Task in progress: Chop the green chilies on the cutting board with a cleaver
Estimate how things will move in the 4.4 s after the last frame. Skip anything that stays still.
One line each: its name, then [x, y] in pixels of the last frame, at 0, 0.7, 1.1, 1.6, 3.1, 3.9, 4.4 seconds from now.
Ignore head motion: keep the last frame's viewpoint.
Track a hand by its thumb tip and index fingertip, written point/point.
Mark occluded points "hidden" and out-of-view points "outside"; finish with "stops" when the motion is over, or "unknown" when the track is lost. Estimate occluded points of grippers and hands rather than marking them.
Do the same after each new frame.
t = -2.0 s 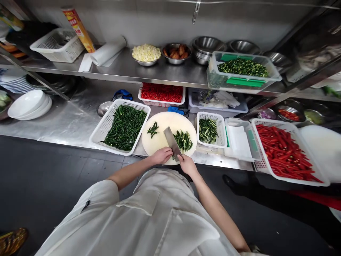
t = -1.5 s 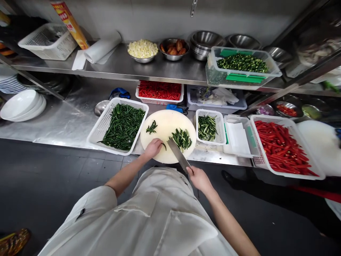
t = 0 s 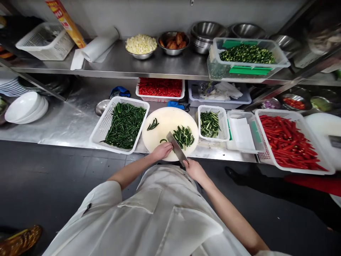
steel cleaver with black handle: [177, 150] [181, 152] [175, 145] [176, 157] [179, 150] [173, 141] [178, 152]
curved green chili: [163, 140] [170, 148] [172, 151] hidden hidden hidden hidden
single green chili: hidden hidden hidden [158, 130] [167, 146] [168, 149] [168, 149]
left hand: [171, 150]/[174, 150] [167, 149]/[169, 149] [171, 151]/[174, 151] [155, 132]/[157, 128] [164, 146]/[166, 145] [163, 142]/[166, 141] [166, 149]/[168, 148]
right hand: [184, 161]/[184, 165] [188, 164]/[189, 169] [182, 156]/[182, 160] [185, 166]/[187, 173] [185, 162]/[185, 166] [179, 153]/[178, 158] [186, 164]/[187, 169]

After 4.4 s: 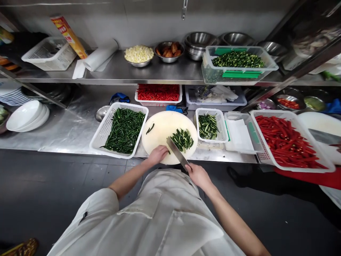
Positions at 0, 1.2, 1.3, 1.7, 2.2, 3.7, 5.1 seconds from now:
steel cleaver with black handle: [178, 154] [175, 152] [175, 154] [167, 137] [175, 152] [194, 158] [209, 140]
pile of sliced green chilies: [182, 139] [182, 139] [182, 139] [182, 139] [182, 139] [181, 139] [208, 124]
short green chili: [148, 130] [148, 130] [148, 130] [148, 130] [160, 144] hidden hidden
left hand: [166, 152]/[169, 151] [168, 153]/[171, 152] [169, 154]/[172, 153] [165, 149]/[167, 149] [159, 145]/[161, 144] [188, 153]/[189, 142] [179, 123]/[180, 118]
right hand: [187, 166]/[188, 171] [184, 164]/[184, 168] [184, 164]/[185, 169] [173, 147]/[173, 152] [182, 162]/[183, 166] [195, 163]/[197, 171] [216, 144]/[217, 153]

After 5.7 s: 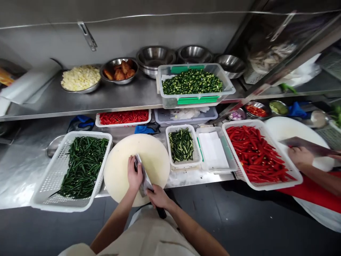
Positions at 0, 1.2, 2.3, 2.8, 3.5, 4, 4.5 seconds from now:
steel cleaver with black handle: [145, 181] [133, 159] stops
small white plastic basket: [183, 146] [183, 146] hidden hidden [188, 151] [197, 158] [263, 154]
pile of sliced green chilies: [181, 144] [181, 144] hidden hidden [185, 149] [188, 152] [256, 149]
left hand: [140, 163]/[135, 155] [130, 175]/[126, 167] [91, 183]/[89, 177] unknown

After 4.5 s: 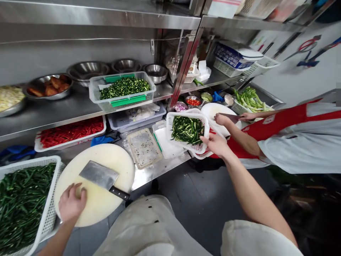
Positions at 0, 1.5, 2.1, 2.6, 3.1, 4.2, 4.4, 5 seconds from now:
small white plastic basket: [188, 131] [190, 126] [181, 131] [182, 128] [182, 131] [142, 150] stops
pile of sliced green chilies: [187, 129] [173, 139] [169, 142] stops
right hand: [200, 138]/[201, 142] [199, 138]/[202, 138] [194, 143]/[195, 142] [195, 145]/[195, 145] [195, 147]/[197, 148] unknown

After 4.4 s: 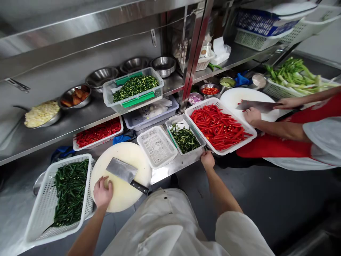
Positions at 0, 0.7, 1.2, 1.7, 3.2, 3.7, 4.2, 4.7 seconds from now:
steel cleaver with black handle: [125, 173] [125, 173] [125, 173] [125, 173] [120, 175] [139, 166] [137, 166] [141, 173]
left hand: [110, 180]/[108, 175] [110, 181]/[108, 176] [109, 182]/[107, 177] [109, 182]/[107, 178] [108, 184]/[108, 179] [71, 185]/[65, 183] [98, 194]/[90, 180] [93, 191]/[92, 182]
right hand: [203, 151]/[205, 153] [203, 153]/[205, 154] [203, 157]/[205, 160] [193, 148]/[197, 153] [117, 191]/[115, 187] [143, 191]/[148, 180] [138, 189]/[142, 180] [136, 196]/[142, 183]

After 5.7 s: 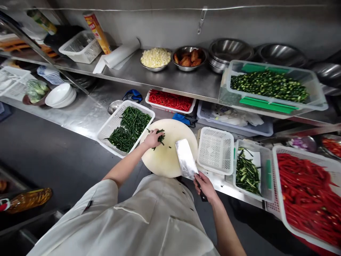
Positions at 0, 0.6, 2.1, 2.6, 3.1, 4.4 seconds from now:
steel cleaver with black handle: [188, 163] [181, 166] [193, 158] [191, 159] [190, 159] [188, 169]
left hand: [160, 143]/[164, 135] [165, 146]/[166, 138] [159, 126]/[161, 123] unknown
right hand: [193, 174]/[193, 177] [191, 178]/[190, 181] [193, 177]/[192, 175] [188, 173]/[188, 173] [188, 172]/[188, 172] [193, 186]/[189, 186]

